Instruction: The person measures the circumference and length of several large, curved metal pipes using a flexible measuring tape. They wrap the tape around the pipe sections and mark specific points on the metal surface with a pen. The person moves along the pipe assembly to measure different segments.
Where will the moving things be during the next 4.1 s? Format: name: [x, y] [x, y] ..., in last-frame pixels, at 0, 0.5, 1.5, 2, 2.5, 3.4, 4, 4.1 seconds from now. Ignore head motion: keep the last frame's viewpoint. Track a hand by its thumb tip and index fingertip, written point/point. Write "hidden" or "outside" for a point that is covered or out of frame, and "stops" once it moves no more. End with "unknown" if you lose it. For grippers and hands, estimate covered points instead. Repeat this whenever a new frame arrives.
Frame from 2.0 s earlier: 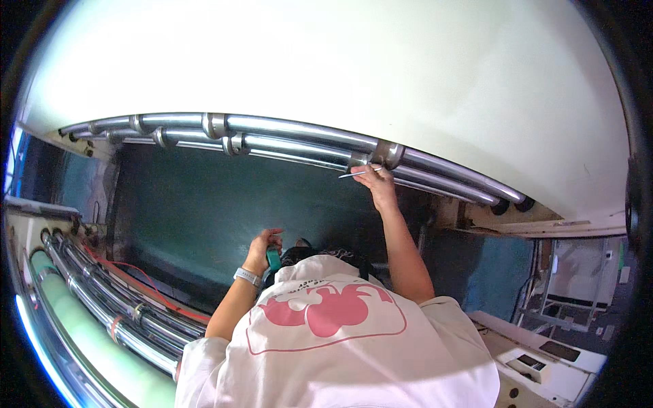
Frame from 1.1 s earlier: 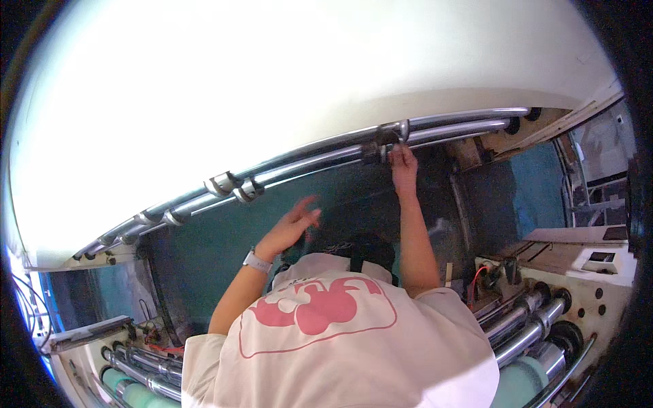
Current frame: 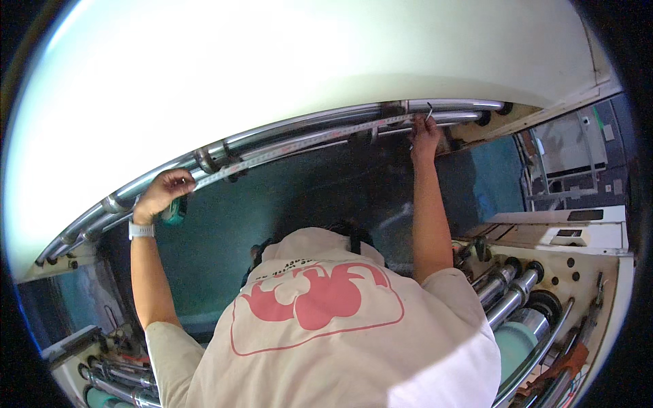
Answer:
green tape measure: [174, 211] [181, 188] [179, 192] [196, 187] [189, 187] [189, 182] stops
metal hex key: [428, 112] [405, 138] [407, 146] [408, 150] hidden hidden hidden hidden
steel shaft collar: [394, 109] [394, 109] [393, 120] [406, 114] hidden hidden hidden hidden
left hand: [197, 187]/[196, 184] [193, 161]/[196, 156] [192, 170]/[194, 166] [209, 163]/[213, 158] [203, 165]/[202, 156] [196, 156]/[194, 142] [199, 155]/[197, 146] [199, 156]/[197, 146]
right hand: [417, 118]/[417, 118] [414, 111]/[418, 116] [408, 113]/[395, 120] [425, 121]/[424, 125] [435, 112]/[431, 108] [434, 112]/[435, 109] [427, 114]/[433, 105] [428, 113]/[433, 105]

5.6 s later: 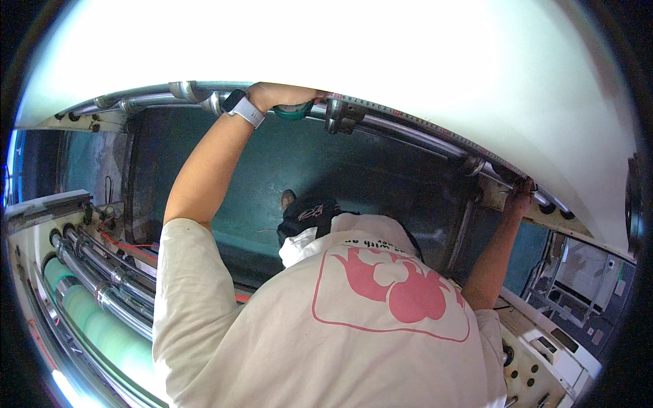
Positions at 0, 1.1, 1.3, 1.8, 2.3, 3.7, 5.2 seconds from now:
green tape measure: [293, 108] [292, 111] [293, 111] [292, 111] [291, 111] [289, 108] [278, 108]
left hand: [332, 91]/[325, 86] [328, 79]/[329, 76] [329, 83]/[330, 78] [331, 86]/[327, 85] [328, 86]/[325, 88] [335, 91]/[332, 82] [306, 89]/[295, 86]
right hand: [518, 177]/[526, 172] [516, 179]/[524, 173] [522, 178]/[525, 173] [528, 177]/[524, 175] [518, 182]/[526, 173] [522, 181]/[525, 178] [508, 172]/[499, 172]

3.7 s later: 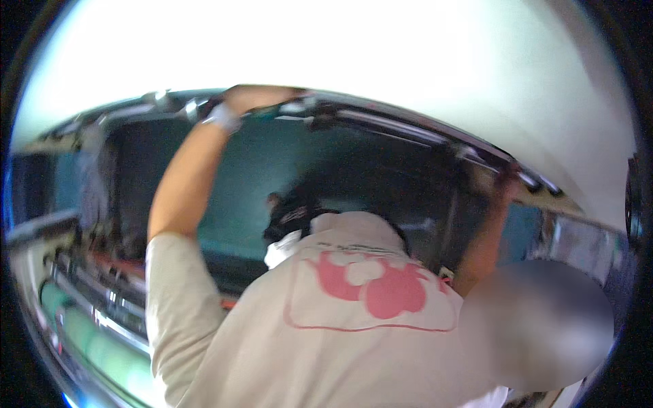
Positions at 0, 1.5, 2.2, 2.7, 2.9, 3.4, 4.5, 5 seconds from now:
green tape measure: [265, 110] [253, 111] [253, 115] [264, 117] [266, 118] [267, 118] [253, 155] [265, 203]
metal hex key: hidden [461, 169] hidden hidden hidden [496, 173] [470, 178] [501, 158]
left hand: [308, 88]/[305, 80] [279, 89]/[269, 87] [286, 91]/[280, 78] [305, 93]/[300, 85] [305, 92]/[300, 87] [309, 97]/[305, 87] [277, 142]/[273, 141] [287, 190]/[283, 189]
right hand: [509, 163]/[511, 159] [494, 155]/[484, 156] [510, 161]/[505, 153] [510, 157]/[512, 155] [511, 159]/[513, 156] [513, 160]/[513, 158] [474, 176]/[475, 175] [498, 162]/[497, 157]

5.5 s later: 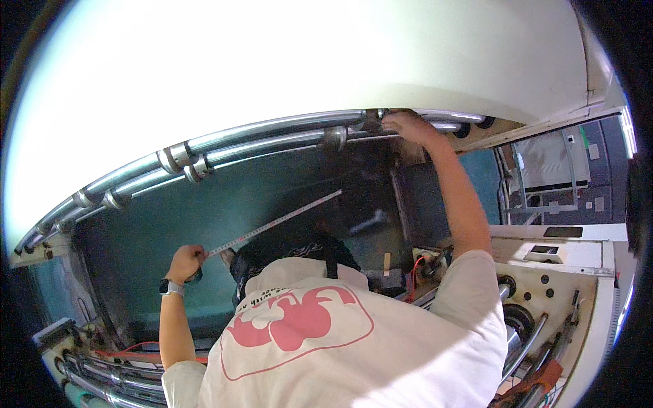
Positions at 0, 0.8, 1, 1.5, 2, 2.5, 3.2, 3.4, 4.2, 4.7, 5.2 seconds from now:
green tape measure: [193, 273] [192, 262] [187, 268] [190, 273] [188, 274] [187, 261] [182, 263] [180, 271] [186, 273] [176, 281] [177, 287]
metal hex key: [377, 124] [359, 128] hidden hidden hidden hidden [382, 122] [377, 121] [382, 127] [379, 121] [324, 169]
steel shaft collar: [375, 119] [375, 121] [375, 121] [370, 126] [364, 126] [371, 121] [375, 120] [370, 122] [374, 122] [377, 117] [379, 117]
left hand: [205, 255]/[201, 257] [205, 246]/[201, 249] [197, 251]/[194, 254] [199, 255]/[197, 259] [197, 255]/[196, 257] [199, 241]/[196, 245] [197, 245]/[192, 249] [193, 251]/[190, 254] [200, 256]/[197, 260] [185, 259]/[182, 263] [185, 268]/[183, 272]
right hand: [385, 125]/[384, 124] [354, 124]/[337, 132] [346, 97]/[337, 94] [376, 90]/[381, 76] [372, 118]/[377, 102] [374, 117]/[370, 115] [383, 131]/[383, 125] [380, 126]/[379, 120] [378, 126]/[388, 126] [384, 125]/[392, 121] [325, 164]/[321, 163]

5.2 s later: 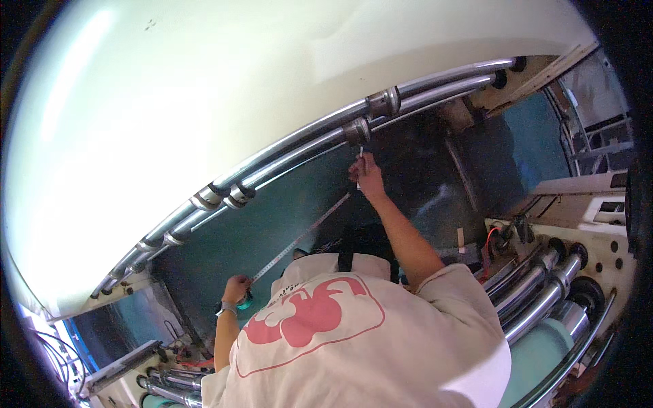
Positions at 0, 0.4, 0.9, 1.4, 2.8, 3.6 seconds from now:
green tape measure: [244, 300] [238, 297] [234, 294] [233, 293] [234, 270] [214, 276]
metal hex key: [360, 163] [341, 159] [331, 143] [360, 149] hidden [385, 126]
steel shaft collar: [357, 132] [357, 132] [357, 132] [355, 133] [377, 124] [376, 121]
left hand: [250, 281]/[248, 286] [245, 279]/[244, 283] [244, 276]/[241, 280] [239, 275]/[239, 279] [240, 253]/[245, 256] [222, 255]/[222, 260]
right hand: [360, 159]/[357, 158] [351, 151]/[347, 151] [352, 141]/[341, 140] [359, 151]/[359, 153] [377, 124]/[373, 126] [380, 128]/[377, 132]

